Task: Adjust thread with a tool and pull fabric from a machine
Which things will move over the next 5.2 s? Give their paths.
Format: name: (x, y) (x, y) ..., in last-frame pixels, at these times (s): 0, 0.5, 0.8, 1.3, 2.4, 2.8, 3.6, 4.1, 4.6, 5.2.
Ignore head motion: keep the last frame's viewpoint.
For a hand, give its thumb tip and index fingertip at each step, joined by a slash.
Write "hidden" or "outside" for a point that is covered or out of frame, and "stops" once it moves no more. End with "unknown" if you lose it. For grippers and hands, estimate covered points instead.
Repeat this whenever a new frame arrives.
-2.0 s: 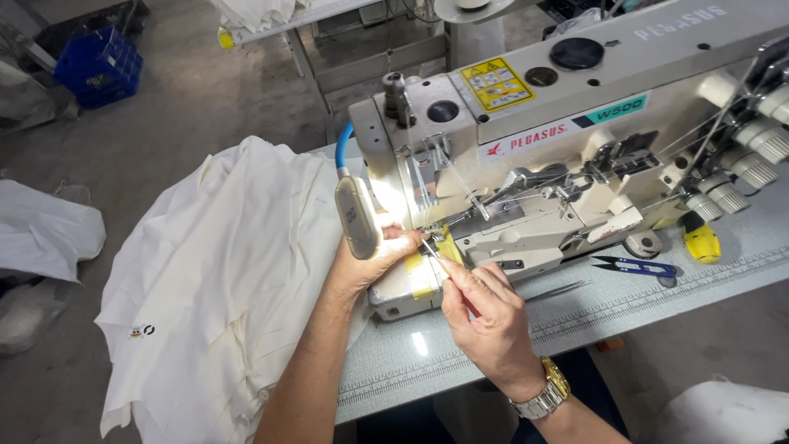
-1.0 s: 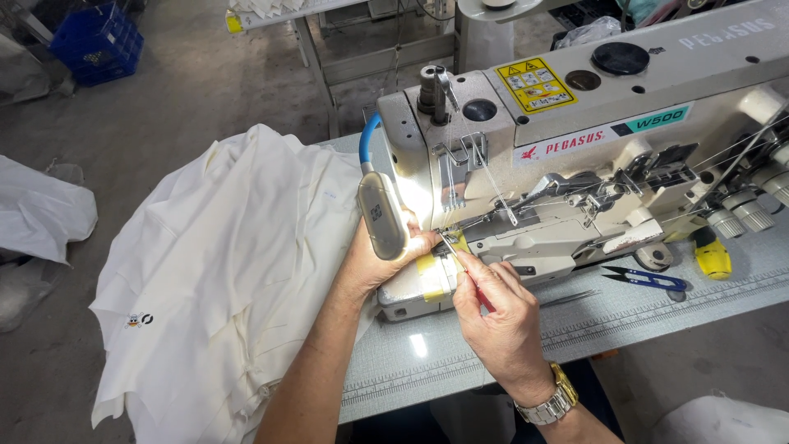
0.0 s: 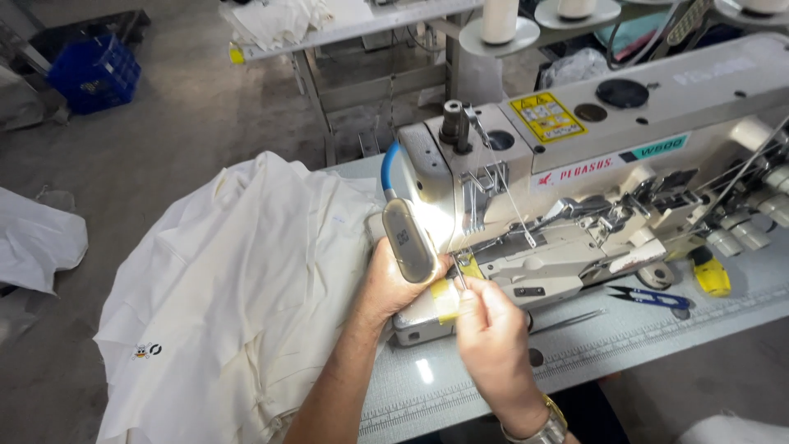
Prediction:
red-handled screwdriver: (464, 281) (460, 279) (468, 277) (462, 279) (473, 293) (471, 294) (469, 294) (467, 283) (467, 295) (481, 303)
left hand: (450, 259)/(423, 266) (450, 255)/(425, 261) (452, 258)/(441, 259) (450, 256)/(434, 262) (450, 254)/(419, 259) (471, 272)/(464, 285) (456, 271)/(462, 265) (450, 253)/(436, 264) (452, 254)/(437, 255) (459, 256)/(441, 257)
right hand: (470, 293)/(461, 282) (462, 295)/(464, 275) (480, 278)/(455, 284) (461, 289)/(458, 279) (474, 284)/(456, 276) (467, 292)/(469, 300) (454, 314)/(485, 272) (476, 288)/(445, 283) (463, 293)/(461, 284) (482, 336)/(472, 335)

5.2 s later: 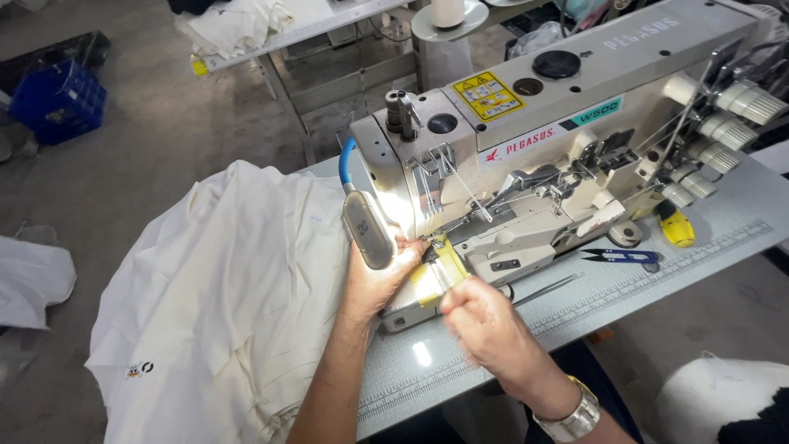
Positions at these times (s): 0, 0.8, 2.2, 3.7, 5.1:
red-handled screwdriver: (449, 284) (513, 274) (522, 283) hidden (472, 297)
white thread chain: hidden (467, 261) (474, 264) (425, 301) (443, 268)
left hand: (423, 242)/(406, 245) (411, 239)/(410, 260) (409, 250)/(410, 244) (417, 248)/(410, 232) (424, 264)/(426, 257)
right hand: (453, 314)/(443, 314) (479, 270)/(483, 290) (490, 277)/(485, 292) (440, 375)/(433, 379) (475, 315)/(462, 282)

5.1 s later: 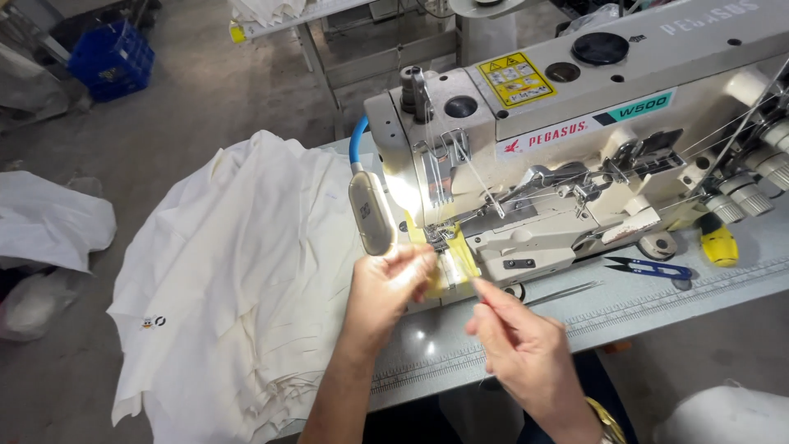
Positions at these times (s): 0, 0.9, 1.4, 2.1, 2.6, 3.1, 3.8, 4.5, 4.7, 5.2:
red-handled screwdriver: (480, 297) (444, 262) (439, 277) (438, 272) (443, 270) (455, 284) (493, 278) (530, 279) (542, 286) (608, 293)
white thread chain: (454, 264) hidden hidden hidden hidden hidden (460, 253) (470, 250) (481, 257) (512, 255)
left hand: (434, 258)/(437, 250) (444, 257)/(444, 251) (425, 233)/(397, 246) (425, 235)/(401, 242) (427, 234)/(394, 243) (427, 234)/(390, 243) (430, 233)/(407, 232) (433, 235)/(407, 250) (433, 233)/(405, 253) (430, 238)/(381, 248)
right hand: (480, 317)/(471, 281) (445, 272)/(441, 246) (438, 274)/(432, 265) (426, 271)/(432, 242) (441, 274)/(446, 251) (450, 293)/(449, 300) (471, 273)/(468, 282) (495, 275)/(479, 280) (505, 281)/(490, 288) (567, 282)/(549, 287)

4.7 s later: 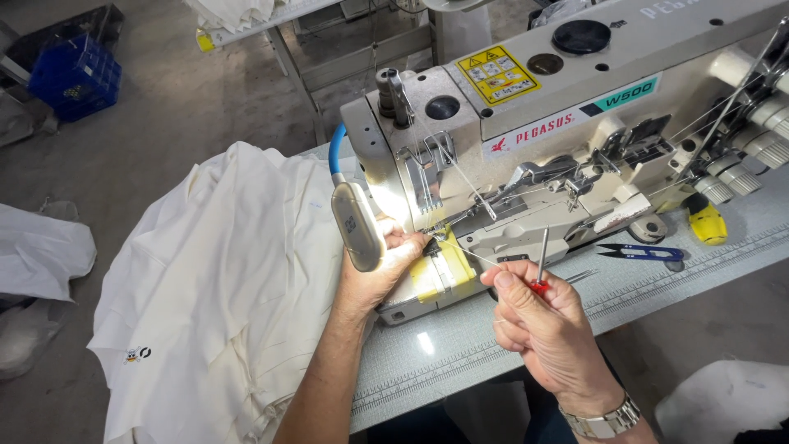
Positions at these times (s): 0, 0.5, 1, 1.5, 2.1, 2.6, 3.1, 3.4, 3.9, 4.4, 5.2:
red-handled screwdriver: (540, 281) (607, 282) (602, 286) (582, 293) (585, 299) (630, 303) (627, 311) (604, 302) (606, 309) (600, 299) (446, 275)
white thread chain: (476, 255) (507, 251) (504, 257) (498, 266) (498, 272) (521, 267) (522, 272) hidden hidden hidden hidden
left hand: (424, 234)/(398, 258) (422, 239)/(373, 253) (426, 238)/(381, 261) (426, 236)/(382, 255) (426, 238)/(399, 254) (428, 242)/(422, 245) (426, 237)/(403, 250) (421, 237)/(413, 252) (411, 236)/(400, 252) (422, 239)/(401, 241) (416, 238)/(397, 240)
right hand: (502, 279)/(487, 287) (564, 275)/(547, 281) (562, 282)/(546, 286) (544, 289)/(526, 294) (547, 295)/(527, 301) (585, 300)/(564, 301) (586, 306)/(565, 310) (587, 304)/(600, 323) (590, 307)/(589, 295) (587, 310)/(594, 289) (444, 280)/(441, 256)

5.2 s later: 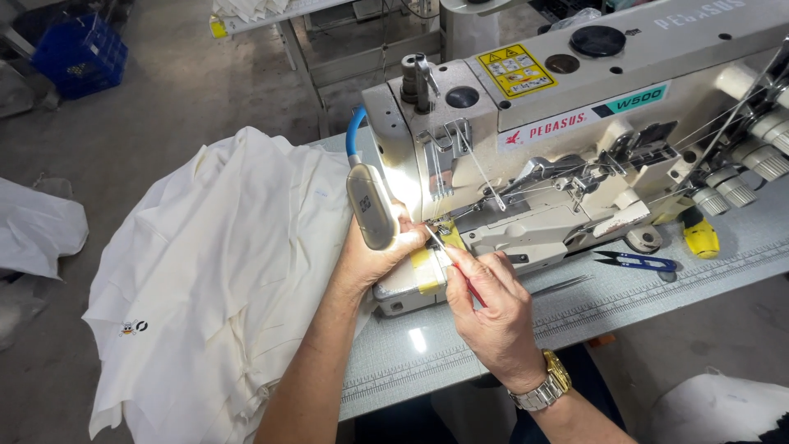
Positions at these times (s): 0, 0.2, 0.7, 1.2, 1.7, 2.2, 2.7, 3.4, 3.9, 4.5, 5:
red-handled screwdriver: (455, 264) (466, 268) (462, 267) (461, 265) (440, 260) (448, 262) (449, 264) (453, 265) (442, 248) stops
right hand: (453, 269)/(452, 246) (460, 266)/(459, 246) (458, 269)/(454, 247) (455, 267)/(455, 243) (434, 267)/(443, 255) (442, 275)/(450, 260) (446, 287)/(460, 265) (450, 269)/(451, 273) (449, 277)/(439, 243) (447, 247)/(429, 245) (436, 272)/(439, 242)

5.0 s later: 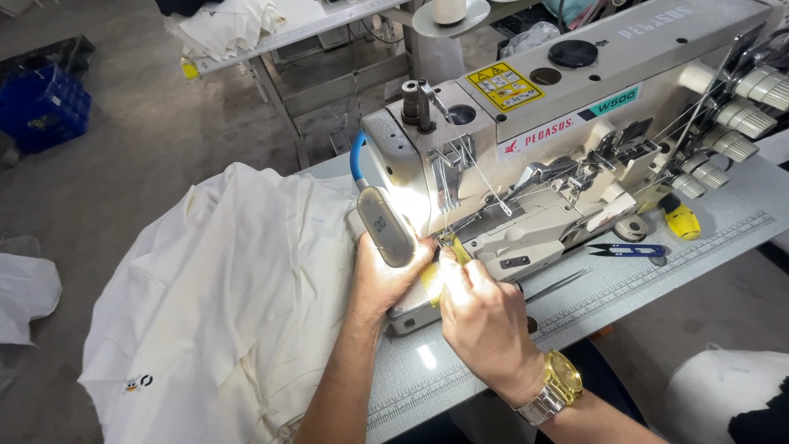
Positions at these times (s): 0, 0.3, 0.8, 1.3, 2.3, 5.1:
red-handled screwdriver: (448, 257) (451, 258) (492, 267) (512, 272) (516, 300) (703, 136)
white thread chain: hidden hidden hidden (479, 250) (466, 274) hidden
left hand: (430, 239)/(408, 248) (432, 237)/(410, 252) (429, 241)/(416, 258) (415, 257)/(419, 251) (438, 241)/(409, 262) unknown
right hand: (446, 281)/(444, 252) (460, 264)/(445, 243) (470, 274)/(480, 241) (495, 266)/(489, 271) (490, 298)/(477, 298) (699, 141)/(699, 133)

